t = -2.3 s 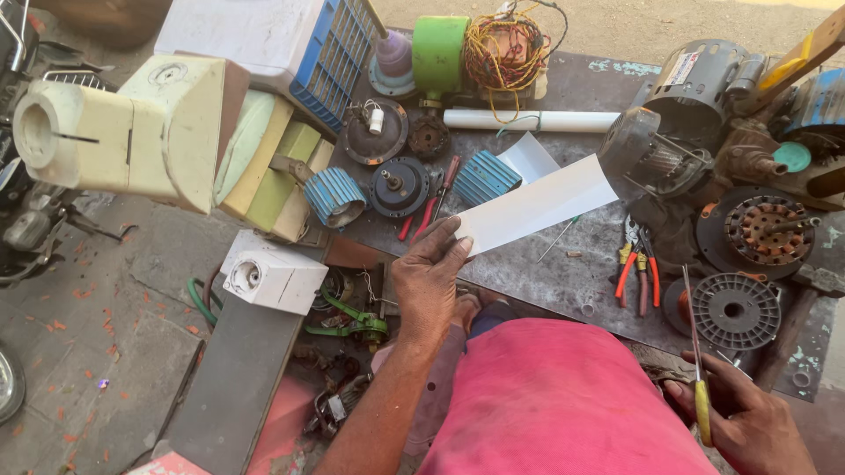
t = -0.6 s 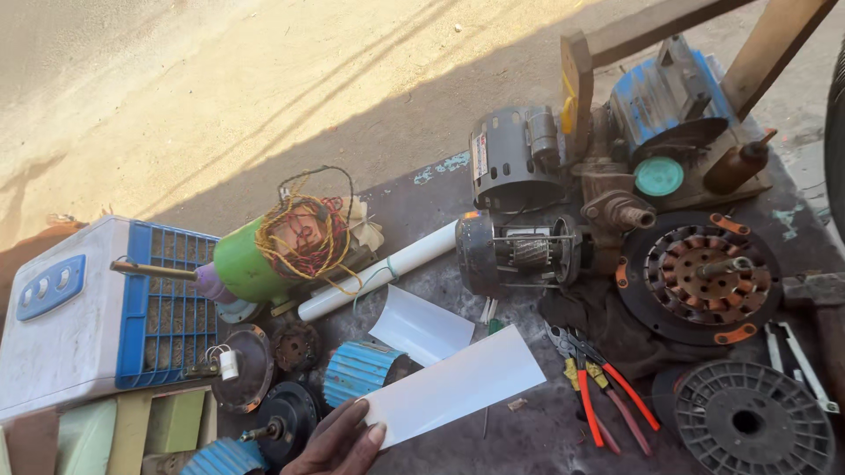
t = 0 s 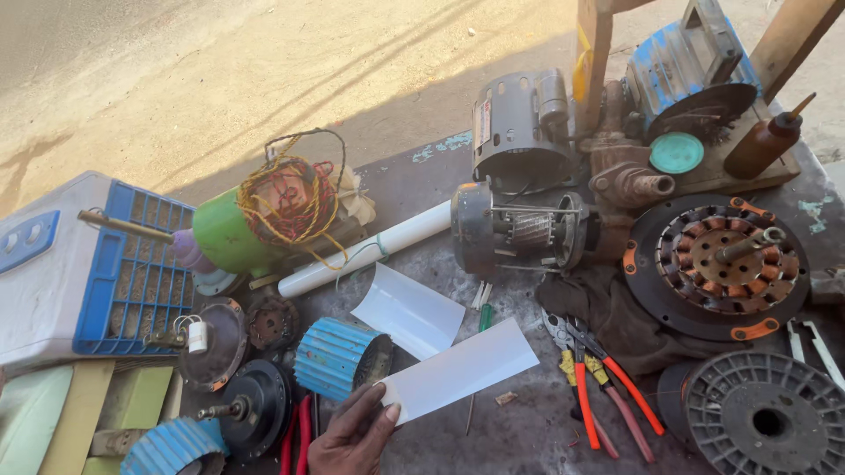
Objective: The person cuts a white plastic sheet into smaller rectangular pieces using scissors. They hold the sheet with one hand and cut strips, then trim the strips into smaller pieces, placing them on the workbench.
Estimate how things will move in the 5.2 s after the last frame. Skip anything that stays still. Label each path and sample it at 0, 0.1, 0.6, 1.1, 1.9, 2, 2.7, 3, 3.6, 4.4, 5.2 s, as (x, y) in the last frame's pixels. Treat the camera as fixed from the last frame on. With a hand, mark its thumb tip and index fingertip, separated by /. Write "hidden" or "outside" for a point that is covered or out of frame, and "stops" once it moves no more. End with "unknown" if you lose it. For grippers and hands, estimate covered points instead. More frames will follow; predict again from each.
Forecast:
yellow-handled scissors: hidden hidden (557, 450) (539, 434) (532, 420) (533, 417) (529, 408) (544, 399) (584, 362) (577, 378) (593, 382)
long white plastic strip: (458, 371) (476, 366) (522, 312) (553, 356) (545, 350) (544, 347) (538, 353) (549, 352) (563, 358) (546, 371) (560, 374)
small white template piece: hidden hidden hidden hidden (497, 362) (499, 360) (503, 368) (499, 366) (479, 366) (480, 399) (479, 367)
left hand: (390, 413)/(379, 393) (414, 402)/(401, 381) (476, 344)/(466, 325) (500, 380)/(491, 358) (499, 369)/(495, 351) (501, 366)/(497, 348) (506, 374)/(501, 355) (503, 373)/(496, 354) (479, 375)/(449, 341) (474, 397)/(473, 387) (478, 374)/(473, 361)
right hand: (566, 441)/(575, 426) (566, 448)/(576, 432) outside/(560, 454) (523, 456)/(519, 437) (517, 440)/(516, 426) (519, 437)/(518, 424) (517, 426)/(517, 420) (526, 410)/(531, 396) (563, 375)/(591, 365) (541, 391)/(555, 377) (554, 391)/(568, 379)

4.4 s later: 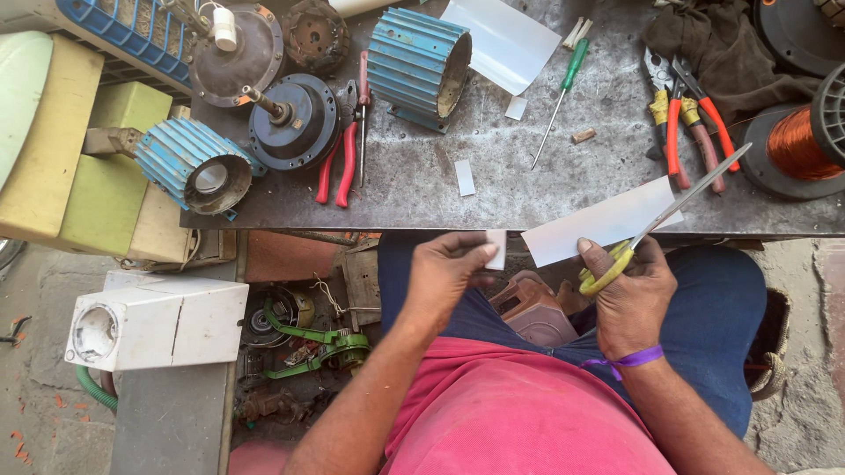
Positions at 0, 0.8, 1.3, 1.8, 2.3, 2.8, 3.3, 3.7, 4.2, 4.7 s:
yellow-handled scissors: (643, 236) (663, 246) (651, 249) (629, 252) (627, 251) (626, 251) (627, 250) (634, 252) (608, 293) (575, 288)
long white plastic strip: (602, 222) (619, 229) (616, 228) (617, 224) (614, 224) (612, 226) (614, 226) (622, 225) (578, 197) (597, 187)
small white template piece: (495, 249) (503, 210) (552, 248) (552, 246) (548, 244) (546, 245) (550, 244) (555, 240) (523, 211) (531, 203)
left hand: (489, 246)/(488, 236) (501, 217)/(495, 203) (548, 246)/(546, 241) (548, 243)/(546, 236) (543, 244)/(542, 235) (542, 245)/(540, 235) (544, 248)/(527, 227) (557, 257)/(551, 228) (528, 227)/(521, 200) (532, 219)/(525, 191)
right hand: (586, 247)/(608, 233) (604, 249)/(622, 240) (592, 255)/(612, 238) (574, 261)/(591, 239) (570, 263)/(587, 241) (567, 262)/(584, 240) (570, 261)/(586, 240) (577, 258)/(594, 235) (594, 316)/(573, 288) (555, 312)/(546, 282)

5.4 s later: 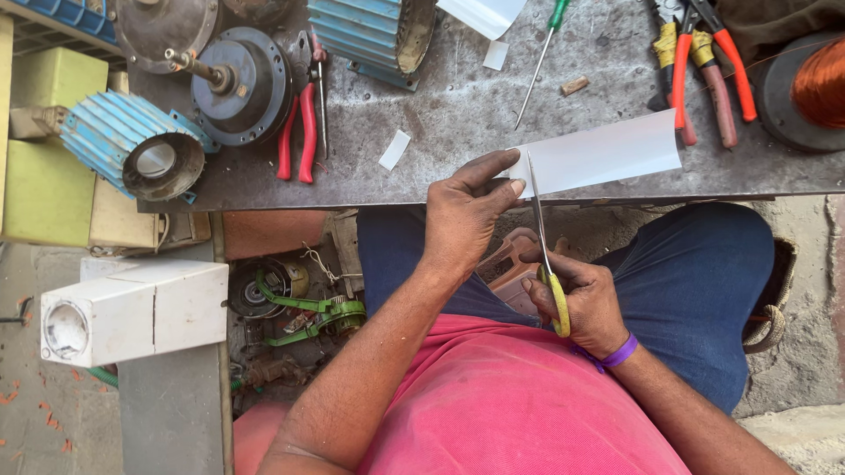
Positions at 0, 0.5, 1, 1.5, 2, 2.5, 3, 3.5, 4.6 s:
yellow-handled scissors: (545, 256) (543, 239) (574, 221) (621, 125) (680, 197) (643, 220) (629, 221) stops
long white plastic strip: (594, 154) (596, 163) (582, 156) (577, 165) (603, 195) (598, 194) (597, 195) (595, 191) (599, 187)
small white template piece: (520, 173) (523, 178) (511, 176) (400, 146) (530, 234) (534, 218) (536, 215) (533, 213) (535, 205)
left hand: (520, 186)/(516, 156) (523, 192)/(518, 163) (512, 190)/(508, 164) (394, 158)/(369, 98) (525, 225)/(530, 215) (533, 208)/(531, 192) (528, 213)/(529, 199) (523, 212)/(524, 197) (537, 224)/(531, 198)
right hand: (523, 286)/(522, 257) (520, 264)/(519, 239) (544, 234)/(559, 211) (577, 170)/(655, 146) (602, 215)/(674, 180) (562, 240)/(596, 206) (555, 235)/(579, 203) stops

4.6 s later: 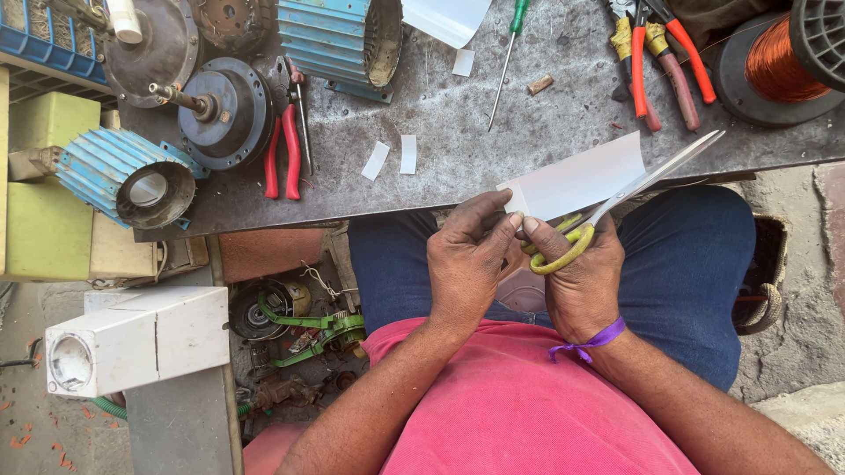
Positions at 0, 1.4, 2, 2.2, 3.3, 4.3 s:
yellow-handled scissors: (605, 210) (555, 259) (540, 263) (541, 261) (629, 143) (602, 212)
long white plastic strip: (573, 179) (558, 144) (566, 153) (569, 155) (572, 156) (534, 210)
small white template piece: (514, 202) (495, 168) (504, 175) (507, 176) (412, 159) (493, 225)
left hand: (517, 220)/(510, 195) (496, 188)/(490, 163) (504, 191)/(498, 165) (509, 191)/(502, 166) (412, 171)/(395, 119) (489, 218)/(489, 217)
right hand: (536, 224)/(560, 194) (535, 294)/(529, 254) (522, 296)/(516, 260) (521, 291)/(516, 259) (574, 176)/(639, 173) (533, 234)/(554, 206)

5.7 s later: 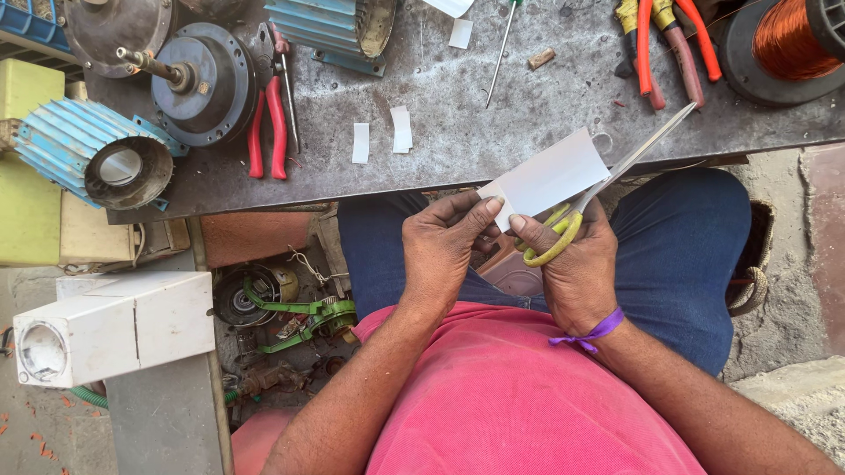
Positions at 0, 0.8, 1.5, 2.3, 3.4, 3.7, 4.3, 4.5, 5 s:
yellow-handled scissors: (591, 194) (587, 194) (587, 194) (588, 197) (581, 195) (576, 244) (518, 250) (521, 248) (523, 234)
long white plastic strip: (545, 179) (543, 180) (541, 180) (544, 179) (538, 177) (514, 150) (523, 152) (526, 151) (538, 165)
small white template piece: (498, 207) (495, 207) (495, 206) (495, 202) (491, 199) (470, 171) (477, 171) (478, 170) (491, 181)
left hand: (493, 206)/(491, 198) (487, 203)/(486, 193) (488, 207)/(475, 201) (499, 219)/(492, 198) (492, 214)/(487, 193) (469, 185)/(462, 164) (477, 184)/(473, 163) (478, 185)/(474, 162) (492, 192)/(487, 170)
right hand: (520, 221)/(547, 186) (518, 220)/(542, 184) (517, 219)/(540, 186) (520, 219)/(542, 186) (516, 219)/(535, 186) (559, 254)/(539, 237) (499, 286)/(492, 246) (503, 285)/(496, 254) (506, 262)/(502, 245)

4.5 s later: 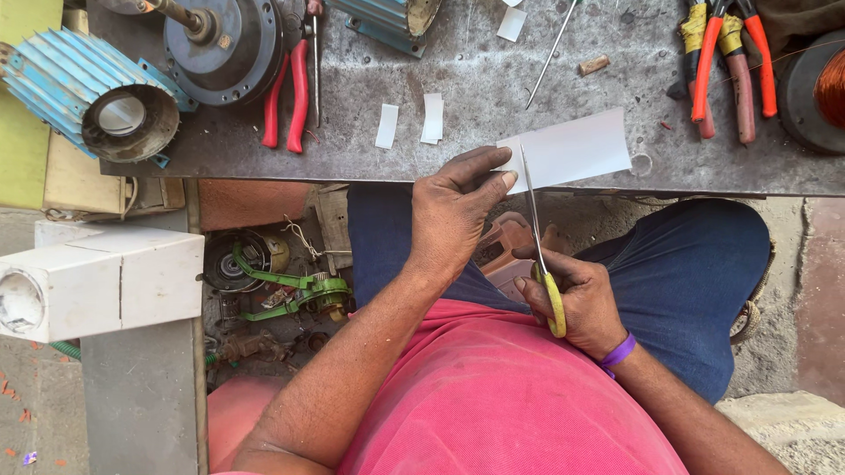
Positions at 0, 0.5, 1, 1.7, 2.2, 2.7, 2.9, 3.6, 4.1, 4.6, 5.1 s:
yellow-handled scissors: (540, 251) (544, 236) (568, 223) (631, 125) (651, 161) (653, 165) (648, 192) (623, 198) (619, 198) stops
long white plastic strip: (565, 150) (575, 168) (583, 156) (586, 150) (571, 153) (572, 160) (560, 181) stops
small white template piece: (511, 165) (522, 178) (525, 184) (409, 143) (526, 208) (526, 200) (521, 200) (531, 198) (524, 200) stops
left hand: (509, 180)/(507, 155) (523, 190)/(518, 165) (524, 197)/(522, 173) (409, 152)/(385, 85) (526, 203)/(529, 197) (522, 200)/(523, 195) (522, 192)/(520, 179) (520, 198)/(522, 188) (516, 200)/(519, 186) stops
right hand: (518, 286)/(513, 253) (523, 263)/(520, 245) (532, 245)/(539, 220) (582, 165)/(655, 150) (600, 168)/(631, 162) (588, 179)/(625, 164) (572, 208)/(617, 186) (550, 220)/(572, 190) (544, 223)/(564, 193) stops

